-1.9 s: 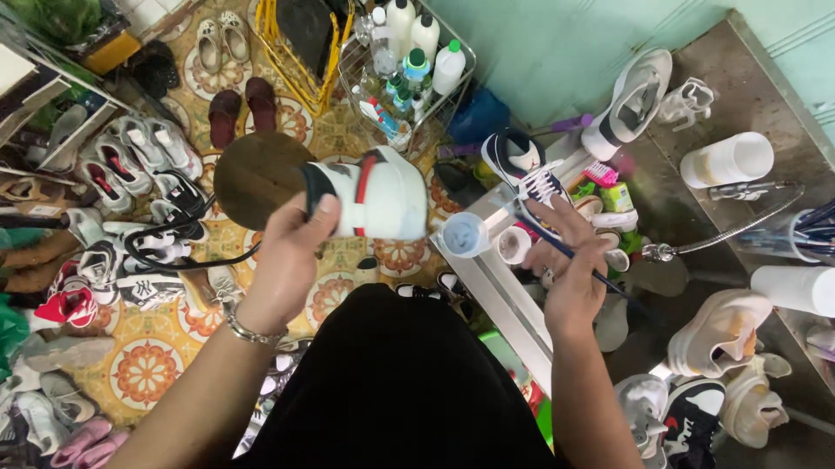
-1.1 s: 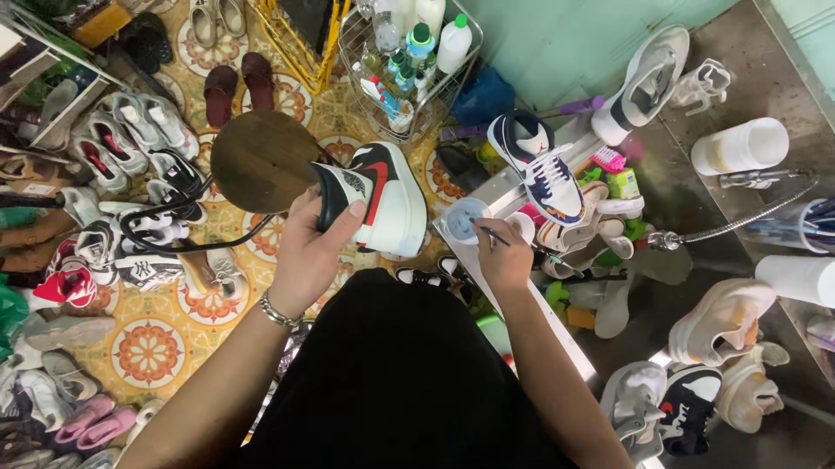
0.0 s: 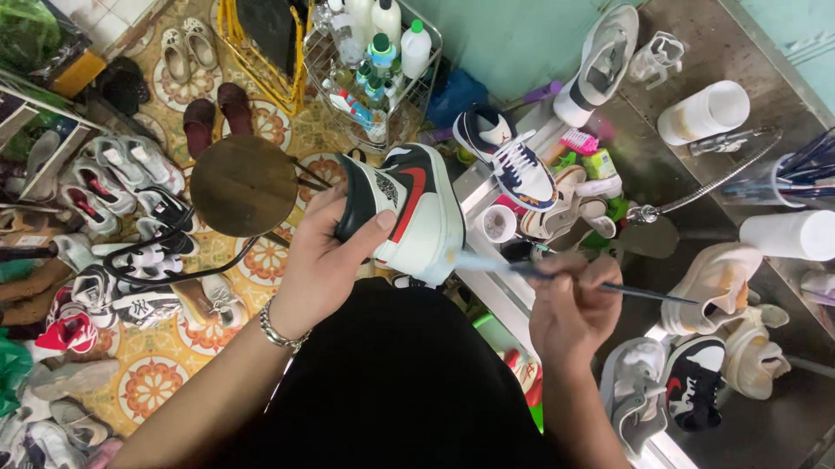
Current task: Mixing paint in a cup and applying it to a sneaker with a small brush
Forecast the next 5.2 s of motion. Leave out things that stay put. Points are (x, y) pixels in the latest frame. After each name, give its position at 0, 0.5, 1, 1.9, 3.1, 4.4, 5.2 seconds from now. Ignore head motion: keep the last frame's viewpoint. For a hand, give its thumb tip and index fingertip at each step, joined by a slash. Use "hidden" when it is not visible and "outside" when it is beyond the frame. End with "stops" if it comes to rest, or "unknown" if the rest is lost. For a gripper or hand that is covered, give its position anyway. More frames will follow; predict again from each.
black, white and red high-top sneaker: (407, 212) (402, 225) (397, 223) (395, 217) (338, 213) (451, 212) (434, 225)
long dark blue paintbrush: (574, 280) (569, 304) (578, 291) (575, 265) (495, 223) (593, 297) (602, 316)
left hand: (394, 217)/(363, 250) (390, 230)/(358, 262) (384, 234)/(354, 262) (372, 239)/(351, 254) (299, 218)/(295, 235) (387, 231)/(354, 255) (367, 244)/(340, 269)
right hand: (563, 277)/(585, 285) (560, 298)/(589, 310) (547, 281)/(579, 301) (562, 259)/(581, 267) (468, 221)/(473, 220) (602, 287)/(615, 315) (595, 293)/(604, 322)

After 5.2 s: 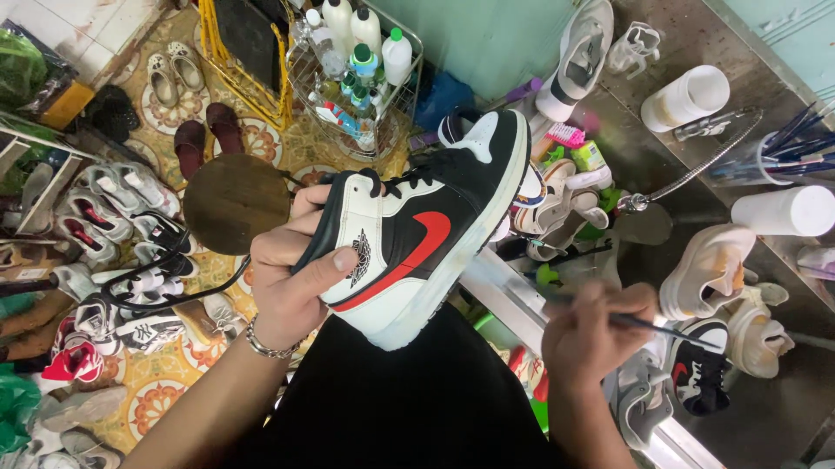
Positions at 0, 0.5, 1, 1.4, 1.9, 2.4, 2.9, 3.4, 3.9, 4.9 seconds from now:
black, white and red high-top sneaker: (420, 232) (409, 241) (395, 242) (372, 244) (313, 233) (329, 232) (389, 246) (415, 261) (411, 269) (378, 297)
long dark blue paintbrush: (594, 309) (552, 318) (585, 272) (592, 256) (455, 234) (506, 221) (598, 258) (632, 286) (619, 321) (646, 295)
left hand: (355, 256)/(331, 282) (343, 263)/(331, 285) (329, 263)/(309, 286) (309, 260)/(298, 288) (265, 250)/(262, 268) (285, 244)/(282, 260) (322, 259)/(304, 279) (334, 285)/(300, 300) (329, 300)/(303, 306) (268, 333)/(244, 324)
right hand: (585, 286)/(596, 315) (567, 292)/(579, 314) (598, 271)/(595, 288) (589, 227)/(596, 257) (438, 226)/(447, 229) (509, 207)/(517, 219) (604, 250)/(613, 259) (639, 283)/(659, 304) (624, 319)/(644, 330) (656, 288)/(675, 306)

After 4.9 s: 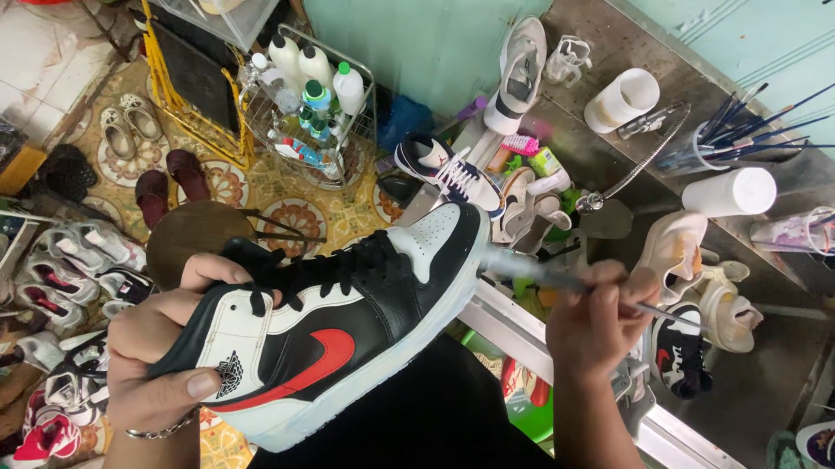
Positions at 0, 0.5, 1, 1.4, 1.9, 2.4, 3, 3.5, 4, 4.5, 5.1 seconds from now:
black, white and red high-top sneaker: (329, 332) (327, 295) (332, 278) (329, 270) (328, 265) (269, 254) (246, 261) (203, 195) (334, 246) (342, 262) (349, 277)
long dark blue paintbrush: (594, 292) (558, 298) (533, 313) (519, 328) (492, 337) (483, 248) (460, 238) (508, 235) (554, 227) (563, 241) (564, 231)
left hand: (210, 389)/(189, 382) (241, 338)/(205, 342) (261, 313)/(241, 340) (272, 301)/(262, 329) (277, 283)/(275, 307) (217, 242)/(235, 272) (244, 282)/(237, 277) (240, 243)/(234, 261) (294, 299)/(270, 316) (305, 308)/(288, 320) (275, 318)/(290, 322)
right hand: (601, 284)/(621, 299) (563, 287)/(591, 301) (521, 304)/(551, 313) (505, 316)/(534, 323) (480, 340)/(503, 339) (469, 237)/(479, 251) (429, 238)/(433, 239) (514, 233)/(521, 238) (590, 218)/(591, 223) (583, 228)/(596, 231) (579, 217)/(585, 220)

